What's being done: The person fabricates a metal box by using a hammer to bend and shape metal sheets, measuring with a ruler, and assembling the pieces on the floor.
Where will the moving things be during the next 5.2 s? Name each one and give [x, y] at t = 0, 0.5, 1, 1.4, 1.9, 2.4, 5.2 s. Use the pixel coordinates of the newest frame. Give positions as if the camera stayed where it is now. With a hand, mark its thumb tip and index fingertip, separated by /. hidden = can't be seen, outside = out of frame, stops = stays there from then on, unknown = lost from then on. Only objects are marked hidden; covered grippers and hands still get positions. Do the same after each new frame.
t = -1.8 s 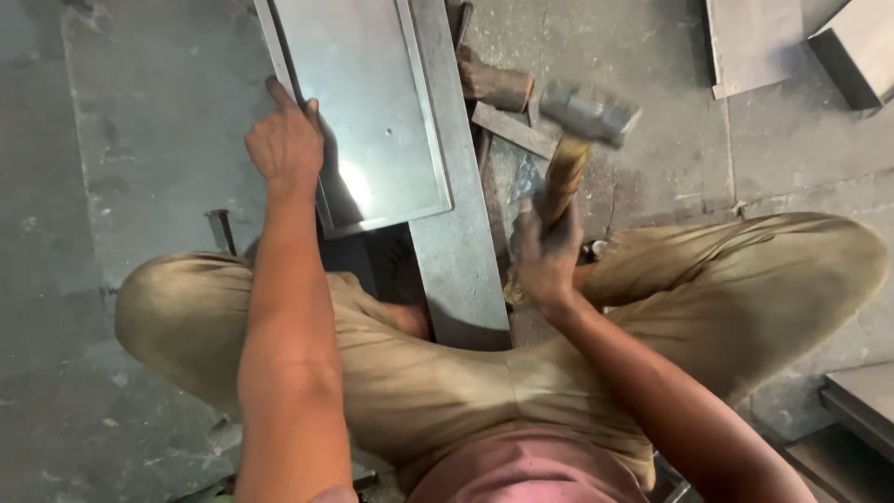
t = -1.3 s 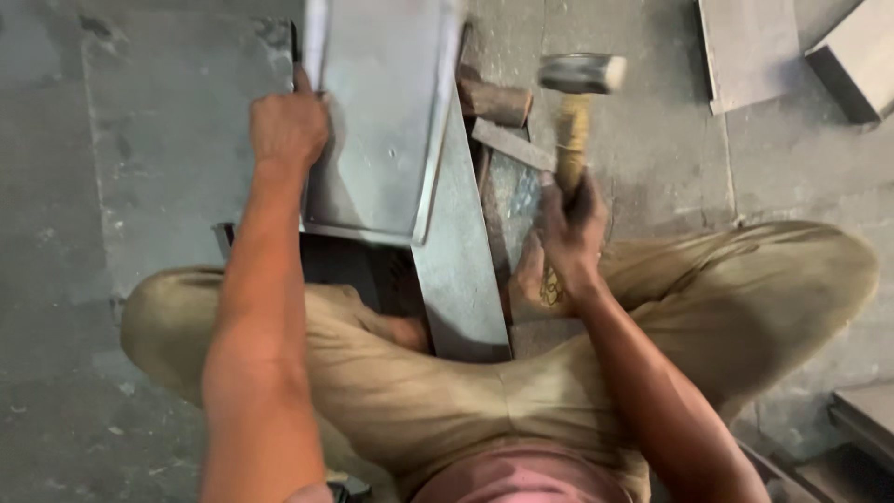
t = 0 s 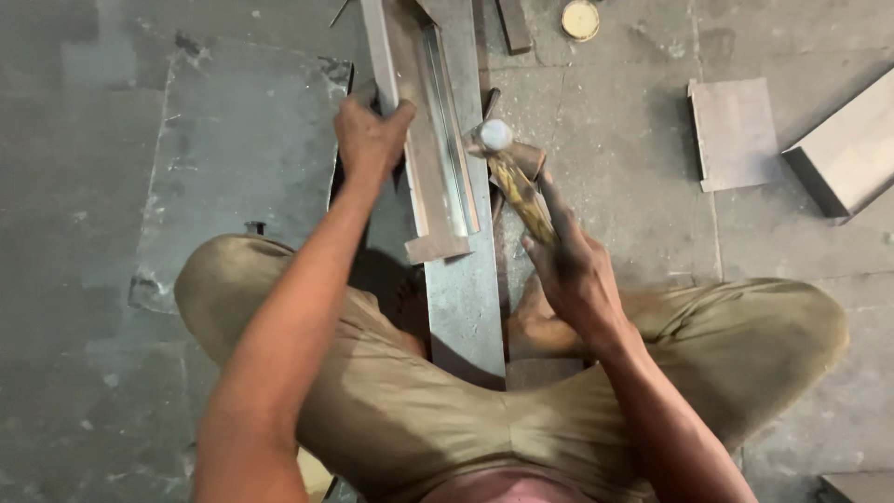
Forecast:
long sheet-metal tray with folded rims: [422, 119] [429, 100] [420, 108] [419, 126] [409, 150] [407, 146] [428, 168]
steel sledge hammer with yellowish handle: [524, 196] [525, 173] [503, 56] [517, 67] [584, 154] [563, 207] [672, 311]
left hand: [408, 102]/[390, 88] [437, 82]/[389, 77] [423, 101]/[403, 82] [402, 130]/[381, 106] [394, 178]/[336, 159] [392, 174]/[333, 153] [165, 207]/[141, 193]
right hand: [530, 245]/[551, 179] [525, 226]/[539, 172] [502, 115]/[522, 46] [510, 108]/[535, 50] [568, 168]/[581, 159] [537, 239]/[542, 230] [534, 467]/[536, 458]

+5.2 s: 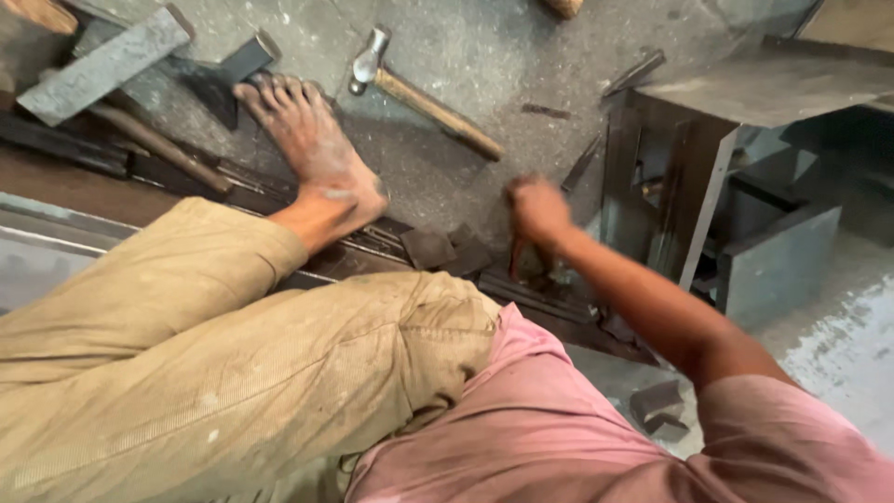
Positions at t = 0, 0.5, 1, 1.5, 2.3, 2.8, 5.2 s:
long sheet-metal tray with folded rims: [35, 265] [35, 265] [35, 265] [35, 265] outside outside hidden
wooden mallet: [49, 70] [49, 70] [49, 70] [49, 70] outside outside hidden
thick flat steel bar: [106, 64] [106, 64] [106, 64] [106, 64] [106, 64] outside hidden
left hand: [33, 436]/[12, 445] outside [135, 453]/[145, 439] [57, 349]/[68, 351] [83, 321]/[89, 337] [40, 263]/[43, 283] unknown
right hand: [510, 208]/[507, 197] [463, 237]/[443, 210] [500, 176]/[488, 146] [277, 93]/[236, 72] [250, 79]/[190, 67] outside [596, 216]/[596, 204]

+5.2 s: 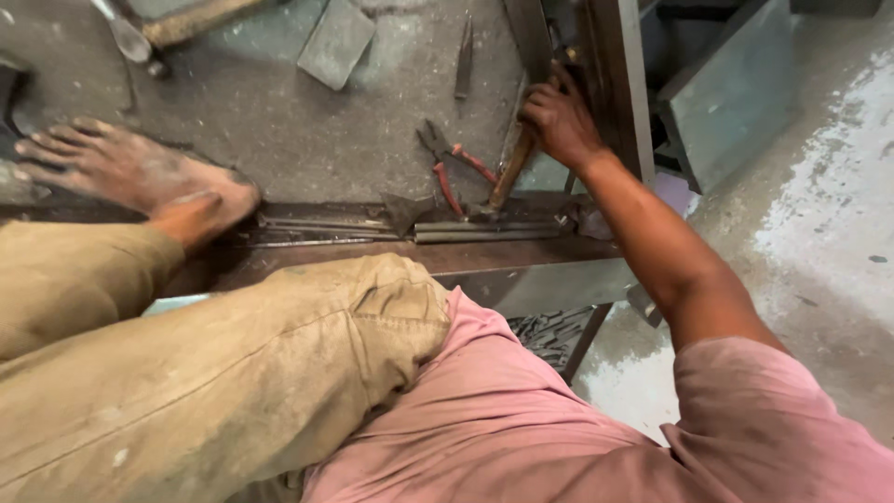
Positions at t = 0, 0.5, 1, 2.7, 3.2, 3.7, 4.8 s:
thin flat steel strip: hidden hidden hidden [248, 386] [248, 386] [235, 395] outside
wide grey metal blade tool: hidden [533, 10] [332, 84] hidden hidden hidden hidden
right hand: [515, 127]/[509, 113] [554, 67]/[562, 41] [394, 118]/[406, 79] unknown

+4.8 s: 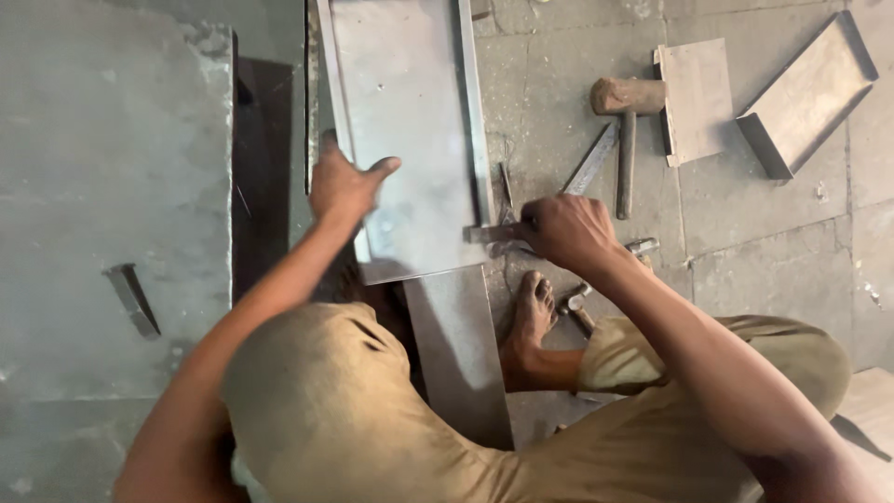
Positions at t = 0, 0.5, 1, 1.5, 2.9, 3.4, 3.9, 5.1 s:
long sheet-metal tray with folded rims: [405, 129] [385, 159] [384, 146] [397, 178] [400, 184] [400, 182] [392, 180] [291, 110]
thin flat steel strip: [503, 233] [493, 243] [490, 217] [490, 190] [494, 220] [483, 269] [493, 253] [567, 94]
left hand: [397, 166]/[333, 143] [381, 179]/[322, 173] [380, 178]/[322, 172] [387, 214]/[323, 200] [390, 214]/[335, 201] [388, 210]/[334, 200] [384, 214]/[327, 202] [367, 70]/[348, 50]
right hand: [508, 230]/[532, 232] [506, 231]/[527, 235] [501, 200]/[516, 207] [505, 183]/[516, 189] [512, 223]/[519, 220] [509, 266]/[512, 255] [507, 255]/[510, 245] [598, 90]/[606, 109]

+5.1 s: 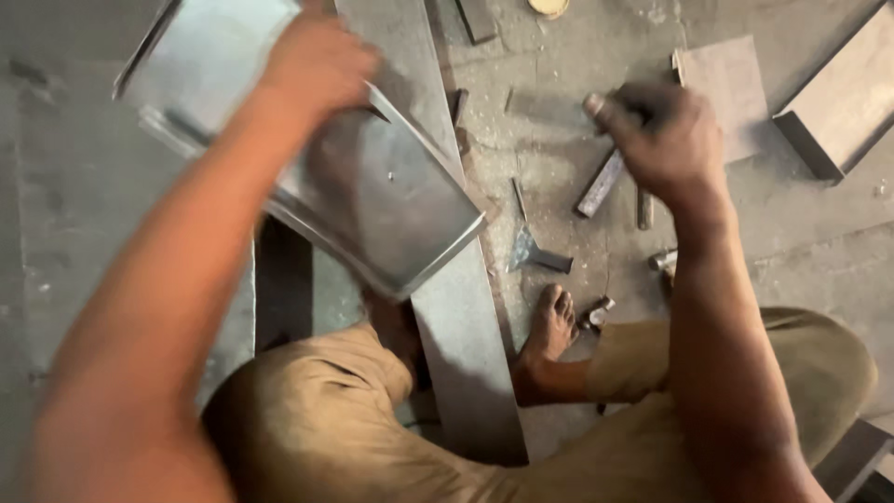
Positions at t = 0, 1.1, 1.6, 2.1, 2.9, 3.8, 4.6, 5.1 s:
long sheet-metal tray with folded rims: [300, 140] [386, 151] [388, 154] [384, 156] [381, 158] [380, 159] [363, 165] [352, 169]
steel sledge hammer with yellowish handle: [666, 272] [666, 272] [666, 272] [666, 272] [666, 272] [666, 272] [666, 272] [695, 305]
thin flat steel strip: [556, 108] [494, 262] [492, 260] [486, 225] [482, 169] [473, 95] [505, 115] [494, 230]
left hand: [370, 98]/[352, 81] [395, 185]/[314, 158] [389, 186]/[304, 156] [389, 188]/[304, 161] [388, 190]/[300, 163] [388, 191]/[305, 166] [367, 199]/[305, 195] [356, 217]/[303, 210]
right hand: [581, 102]/[596, 120] [511, 251]/[535, 254] [510, 249]/[520, 245] [505, 215]/[517, 218] [497, 158]/[512, 161] [483, 75]/[498, 76] [497, 120]/[494, 137] [652, 267]/[674, 259]

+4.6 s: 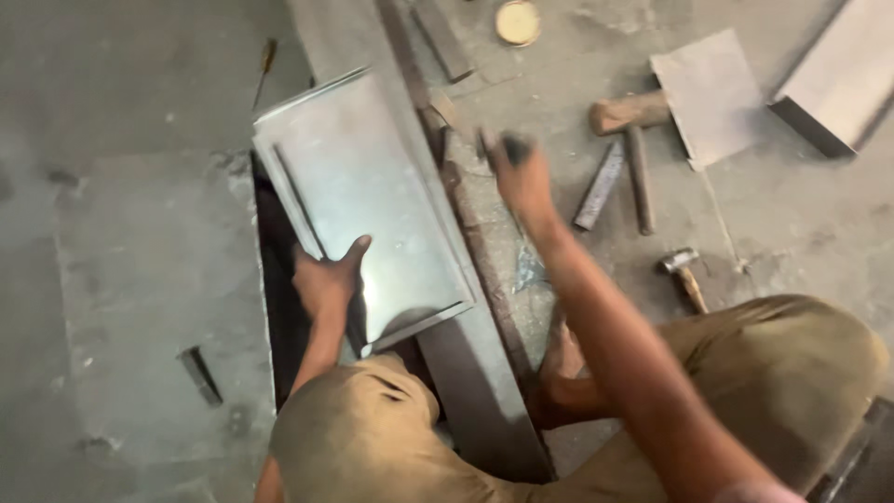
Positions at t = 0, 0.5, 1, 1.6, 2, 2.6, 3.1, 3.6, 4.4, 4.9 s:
steel sledge hammer with yellowish handle: [690, 286] [710, 304] [630, 228] [481, 185] [423, 151] [354, 134] [335, 181] [361, 269] [426, 344] [506, 335]
thin flat steel strip: [486, 147] [494, 254] [494, 254] [494, 254] [494, 254] [494, 254] [494, 254] [494, 254] hidden hidden
left hand: [370, 241]/[314, 244] [363, 258]/[314, 257] [372, 253]/[306, 255] [368, 248]/[308, 249] [368, 245]/[303, 247] [371, 240]/[315, 246] [370, 240]/[319, 247] [370, 239]/[318, 244] [371, 235]/[320, 240] [359, 233]/[319, 242]
right hand: [482, 150]/[483, 166] [666, 267]/[688, 257] [639, 226]/[635, 210] [491, 175]/[496, 144] [445, 135]/[449, 107] [408, 109]/[391, 57] [424, 139]/[404, 90] [460, 211]/[440, 169] [502, 304]/[488, 264] [530, 308]/[534, 279]

